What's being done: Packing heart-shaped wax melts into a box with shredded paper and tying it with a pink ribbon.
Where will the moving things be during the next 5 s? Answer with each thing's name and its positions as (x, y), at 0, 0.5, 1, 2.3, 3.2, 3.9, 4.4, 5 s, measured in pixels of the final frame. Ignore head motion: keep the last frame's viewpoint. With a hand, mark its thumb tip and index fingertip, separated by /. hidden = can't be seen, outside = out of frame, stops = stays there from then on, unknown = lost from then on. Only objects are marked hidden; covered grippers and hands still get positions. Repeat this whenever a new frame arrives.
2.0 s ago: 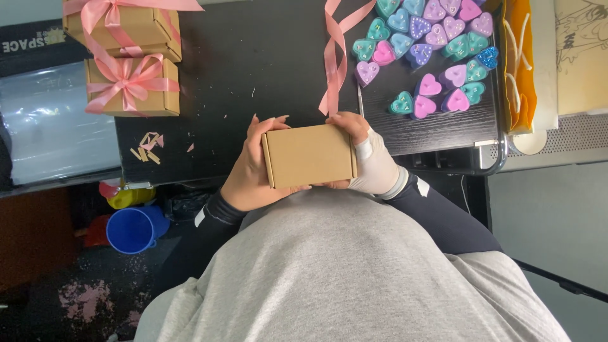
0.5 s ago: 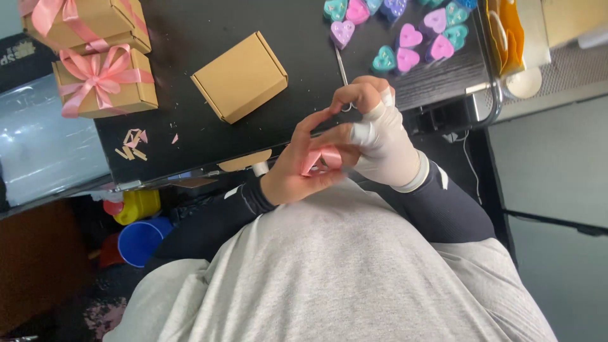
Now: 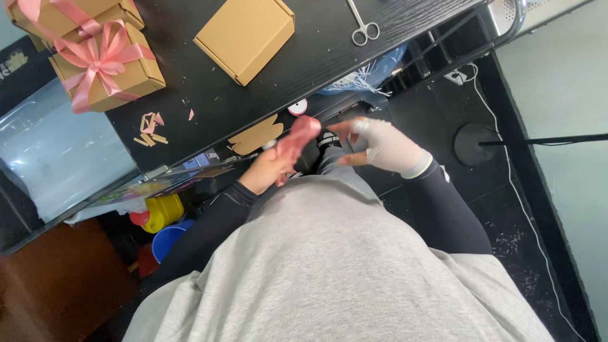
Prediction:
short pink ribbon piece: (298, 136) (258, 135) hidden hidden hidden hidden hidden hidden
pink ribbon spool: (297, 106) (297, 106) (297, 106) (331, 119) (299, 84) (266, 93) (220, 81) (241, 61)
long pink ribbon length: hidden hidden hidden hidden (354, 98) (374, 62) (394, 40) (371, 79)
left hand: (288, 149)/(297, 150) (236, 110)/(242, 107) (273, 122)/(264, 112) (303, 92)/(336, 103) (309, 96)/(305, 62) (270, 100)/(246, 32) (237, 93)/(201, 33) (264, 73)/(246, 32)
right hand: (338, 160)/(333, 131) (336, 160)/(334, 150) (333, 155)/(332, 151) (328, 143)/(329, 105) (398, 75)/(397, 74) outside outside (412, 14)/(412, 11)

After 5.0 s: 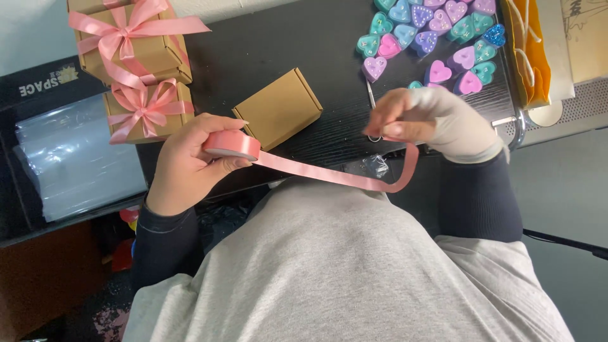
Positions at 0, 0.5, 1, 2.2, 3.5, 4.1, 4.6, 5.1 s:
pink ribbon spool: (232, 146) (282, 107) (293, 94) (293, 103) (254, 126) (182, 148) (175, 148) (295, 123)
long pink ribbon length: (347, 179) (328, 145) (329, 148) (344, 151) (369, 130) (405, 120) (406, 115) (354, 155)
left hand: (250, 160)/(240, 125) (301, 126)/(287, 84) (306, 116)/(294, 69) (301, 123)/(294, 80) (266, 146)/(252, 88) (187, 156)/(146, 110) (176, 156)/(137, 114) (301, 147)/(295, 94)
right hand: (387, 130)/(387, 127) (314, 118)/(315, 120) (326, 115)/(321, 110) (326, 125)/(328, 135) (419, 121)/(417, 127) (575, 92)/(554, 102) (552, 98)/(530, 109) (356, 114)/(347, 125)

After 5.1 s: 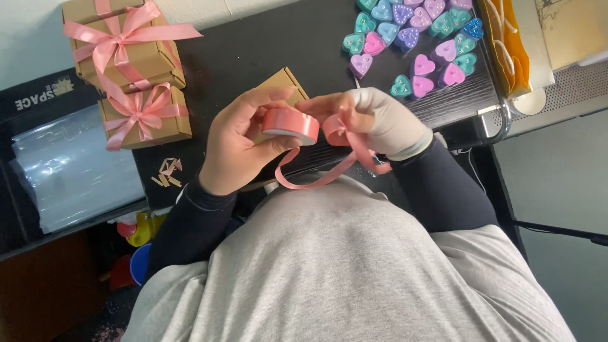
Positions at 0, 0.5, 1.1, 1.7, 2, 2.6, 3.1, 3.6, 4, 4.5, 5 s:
pink ribbon spool: (290, 126) (297, 118) (299, 108) (295, 110) (293, 108) (273, 124) (175, 128) (95, 137) (165, 129) (290, 120) (305, 108)
long pink ribbon length: (350, 152) (323, 155) (329, 154) (340, 147) (340, 153) (349, 155) (417, 128) (433, 133) (435, 137) (363, 126) (319, 151)
left hand: (298, 146)/(290, 96) (300, 133)/(283, 86) (305, 122)/(291, 72) (304, 124)/(293, 79) (300, 121)/(288, 77) (278, 138)/(263, 83) (189, 139)/(142, 89) (105, 144)/(53, 115) (165, 137)/(132, 96) (300, 135)/(296, 97) (316, 128)/(308, 86)
right hand: (349, 113)/(341, 124) (327, 120)/(317, 132) (318, 122)/(322, 118) (329, 125)/(329, 125) (331, 129)/(330, 127) (355, 151)/(347, 147) (456, 135)/(448, 129) (549, 131)/(548, 132) (517, 138)/(503, 139) (396, 125)/(399, 122) (333, 130)/(329, 127)

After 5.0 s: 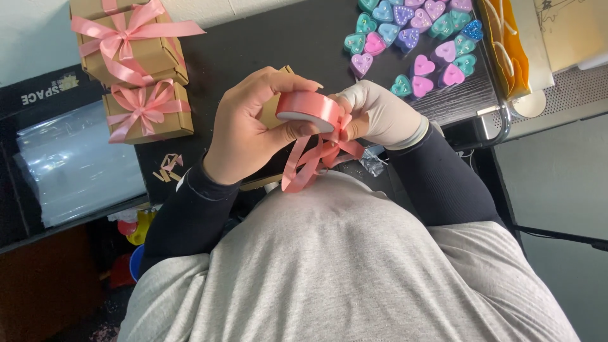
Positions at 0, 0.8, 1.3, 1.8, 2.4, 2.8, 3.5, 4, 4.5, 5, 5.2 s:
pink ribbon spool: (308, 112) (257, 130) (237, 132) (234, 138) (279, 162) (301, 158) (321, 158) (317, 172) (312, 170) (313, 174) (306, 175)
long pink ribbon length: (321, 155) (346, 151) (387, 137) (357, 1) (336, 45) (357, 34) (351, 38) (346, 38) stops
small metal scissors: (368, 103) (368, 103) (368, 103) (368, 103) (368, 103) (368, 103) (395, 107) (391, 109) (389, 101) (384, 108) (386, 107)
left hand: (318, 132)/(312, 91) (278, 149)/(266, 105) (256, 146)/(237, 108) (255, 147)/(235, 132) (297, 162)/(285, 148) (316, 164)/(309, 147) (306, 139)/(322, 132) (311, 151)/(320, 150) (305, 149)/(317, 145) (306, 150)/(316, 146) (299, 156)/(309, 138)
right hand: (336, 134)/(331, 131) (366, 135)/(363, 131) (415, 121)/(415, 119) (396, 3)/outside (341, 66)/(339, 49) (381, 99)/(408, 83) (379, 135)/(395, 128) (381, 144)/(394, 138) (387, 141)/(390, 127) (383, 136)/(396, 126) (383, 138)/(396, 132)

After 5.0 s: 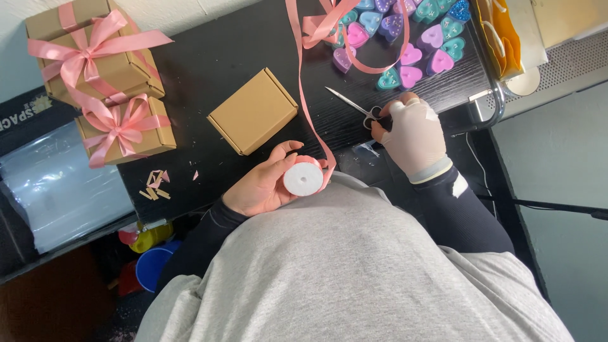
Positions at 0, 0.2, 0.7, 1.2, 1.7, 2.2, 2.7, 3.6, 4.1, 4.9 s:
pink ribbon spool: (303, 177) (295, 179) (284, 177) (287, 174) (292, 179) (295, 185) (291, 193) stops
long pink ribbon length: (321, 27) (319, 26) (308, 28) (307, 30) (303, 35) (300, 38) (297, 39) (296, 40) (296, 41) (297, 63)
small metal scissors: (361, 110) (364, 108) (364, 115) (352, 137) (347, 168) (339, 172) (336, 174) (331, 174) stops
left hand: (292, 154)/(303, 147) (285, 161)/(295, 139) (268, 163)/(280, 129) (272, 155)/(291, 148) (295, 189)/(304, 155) (298, 205)/(305, 154) (294, 214)/(303, 155) (295, 217)/(308, 159) stops
right hand: (372, 127)/(385, 116) (373, 130)/(386, 121) (375, 135)/(375, 130) (354, 165)/(351, 162) (364, 195)/(365, 177) (361, 194)/(363, 180) (358, 196)/(359, 183) (351, 193)/(355, 183) (350, 190)/(361, 181) (353, 190)/(364, 183)

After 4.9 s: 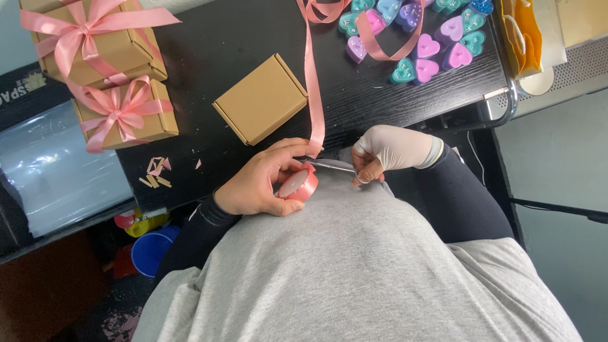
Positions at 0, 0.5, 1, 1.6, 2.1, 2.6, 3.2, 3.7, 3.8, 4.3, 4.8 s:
small plain cardboard box: (260, 99) (260, 99) (260, 99) (260, 99) (260, 99) (260, 99) (260, 99) (260, 99) (260, 99) (260, 99) (235, 40)
pink ribbon spool: (297, 186) (287, 177) (285, 179) (296, 185) (287, 194) hidden hidden hidden hidden (289, 138) (289, 138)
long pink ribbon length: (310, 48) (312, 48) (322, 45) (318, 55) (328, 69) (303, 92) (301, 66) (299, 81) (300, 87) (294, 116) (281, 118)
small metal scissors: (337, 167) (368, 130) (395, 108) (360, 86) stops
left hand: (300, 208)/(317, 149) (288, 197)/(298, 139) (287, 197)/(295, 141) (297, 205)/(315, 147) (286, 210)/(299, 170) (295, 157)/(286, 150) (301, 149)/(295, 143) (292, 132)/(318, 139) (294, 140)/(308, 146) (274, 170)/(284, 170) (257, 164)/(242, 161)
right hand: (358, 183)/(370, 177) (383, 155)/(388, 147) (402, 131)/(420, 123) (347, 122)/(350, 84) (341, 107)/(341, 101) (335, 152)/(330, 145) (359, 163)/(353, 156) (318, 188)/(304, 181) (321, 193)/(310, 186) (296, 87)/(267, 36) (276, 68)/(283, 5)

